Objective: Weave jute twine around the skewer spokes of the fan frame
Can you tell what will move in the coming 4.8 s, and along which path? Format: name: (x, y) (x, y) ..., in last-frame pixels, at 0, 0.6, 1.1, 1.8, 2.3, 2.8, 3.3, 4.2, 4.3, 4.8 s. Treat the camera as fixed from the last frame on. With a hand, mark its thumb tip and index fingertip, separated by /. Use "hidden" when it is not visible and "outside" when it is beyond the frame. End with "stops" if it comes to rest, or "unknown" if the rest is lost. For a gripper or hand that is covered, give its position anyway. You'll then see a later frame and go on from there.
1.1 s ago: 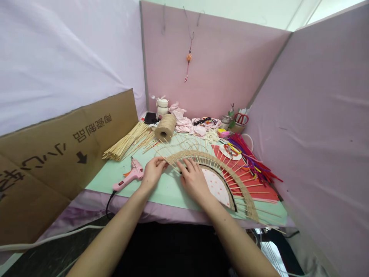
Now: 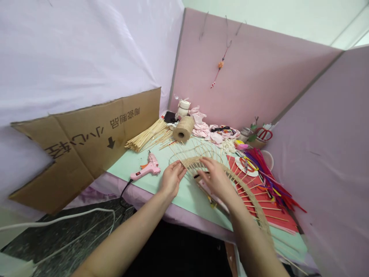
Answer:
semicircular fan frame with skewer spokes: (226, 182) (221, 185) (222, 184) (222, 184) (224, 182) (224, 186) (212, 182) (224, 186) (224, 186) (230, 187)
jute twine strand: (197, 148) (196, 148) (194, 129) (178, 122) (173, 103) (180, 109) (171, 122) (196, 137) (194, 141) (194, 151)
left hand: (182, 163)/(181, 161) (181, 168)/(181, 166) (182, 168)/(182, 165) (187, 171)/(186, 166) (190, 171)/(190, 165) (188, 174)/(183, 162) (186, 171)/(176, 161) (188, 172)/(176, 162) (189, 172)/(177, 161) (185, 175)/(179, 164)
right hand: (199, 168)/(198, 158) (202, 147)/(199, 146) (196, 122)/(194, 122) (183, 114)/(181, 116) (179, 97)/(176, 99) (187, 105)/(183, 105) (175, 115)/(172, 116) (200, 129)/(197, 125) (200, 136)/(195, 129) (195, 183)/(191, 171)

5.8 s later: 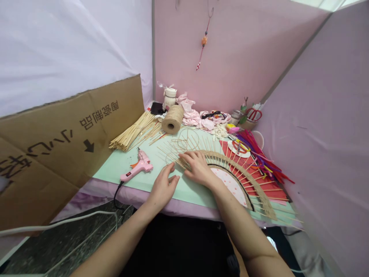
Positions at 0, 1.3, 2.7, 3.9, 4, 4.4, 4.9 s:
pink hot glue gun: (139, 166) (139, 166) (156, 168) (154, 170) (150, 169) (136, 165) (134, 168)
left hand: (178, 175)/(176, 162) (141, 170)/(132, 161) (162, 172)/(157, 181) (159, 175)/(156, 178) unknown

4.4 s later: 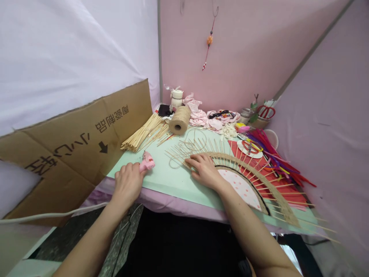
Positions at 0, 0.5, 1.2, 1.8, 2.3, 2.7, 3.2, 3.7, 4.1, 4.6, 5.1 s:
semicircular fan frame with skewer spokes: (239, 173) (234, 174) (229, 174) stops
jute twine strand: (194, 142) (194, 142) (178, 153) (186, 148) (179, 159) (199, 146) (194, 145) (194, 146) (194, 147) (190, 144) (173, 142)
left hand: (144, 170)/(139, 170) (170, 168)/(167, 158) (175, 156)/(172, 146) (194, 164)/(191, 160) (194, 161)/(190, 157) (192, 162)/(189, 157) (186, 158)/(188, 157) (183, 153)/(184, 155) (185, 158)/(185, 157) stops
right hand: (194, 171)/(185, 161) (191, 165)/(188, 154) (179, 153)/(177, 153) (184, 148)/(186, 151) (179, 159)/(181, 163) (197, 145)/(201, 148) (194, 143)/(195, 146) (193, 144)/(195, 146) (193, 145)/(194, 147) (189, 142)/(190, 144) (171, 141)/(172, 143)

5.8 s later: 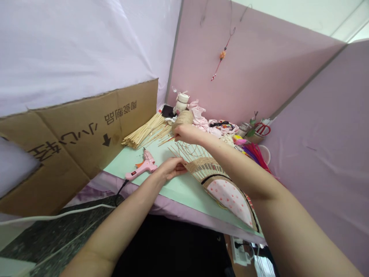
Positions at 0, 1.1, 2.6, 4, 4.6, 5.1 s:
jute twine strand: (176, 141) (203, 152) (179, 141) (189, 142) (192, 139) (214, 153)
left hand: (186, 163)/(187, 161) (190, 161)/(188, 162) (192, 162)/(184, 162) (194, 161)/(183, 162) (193, 162)/(183, 163) (190, 159)/(190, 159)
right hand: (176, 140)/(177, 139) (205, 151)/(206, 153) (180, 139)/(180, 139) (190, 140)/(192, 139) (194, 135)/(192, 138) (216, 152)/(216, 155)

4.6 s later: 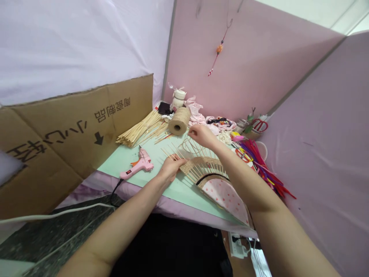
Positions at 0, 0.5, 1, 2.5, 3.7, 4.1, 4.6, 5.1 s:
jute twine strand: (188, 136) (210, 150) (207, 144) hidden (196, 153) (195, 154) (196, 151) (198, 152)
left hand: (189, 159)/(179, 161) (186, 156)/(186, 157) (189, 157)/(188, 152) stops
right hand: (190, 133)/(188, 135) (212, 149)/(213, 152) (208, 143)/(209, 145) unknown

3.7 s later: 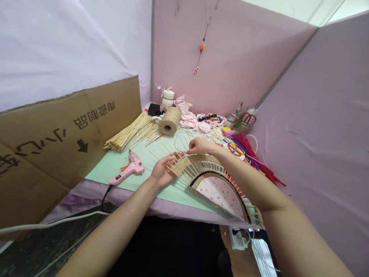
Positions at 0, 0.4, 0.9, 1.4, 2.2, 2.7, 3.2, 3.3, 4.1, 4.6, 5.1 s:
jute twine strand: (187, 152) (187, 153) (188, 150) (190, 151) (190, 153) (190, 152) (184, 148) (183, 147) (168, 141) (180, 141) (201, 154)
left hand: (176, 157)/(179, 153) (177, 157)/(180, 154) (178, 159)/(180, 154) (176, 158)/(179, 153) (175, 175)/(171, 170) (177, 171)/(185, 164) (178, 171)/(184, 162) (178, 170)/(183, 162) (178, 171)/(183, 164) (178, 172)/(182, 165) (175, 170)/(182, 162)
right hand: (190, 153)/(192, 152) (187, 155)/(191, 154) (188, 150)/(191, 149) (191, 151)/(194, 151) (191, 152)/(194, 153) (190, 152)/(194, 153) (184, 148)/(187, 147) (184, 147)/(187, 147) (169, 141)/(169, 143) (182, 139)/(182, 141) (202, 153)/(204, 157)

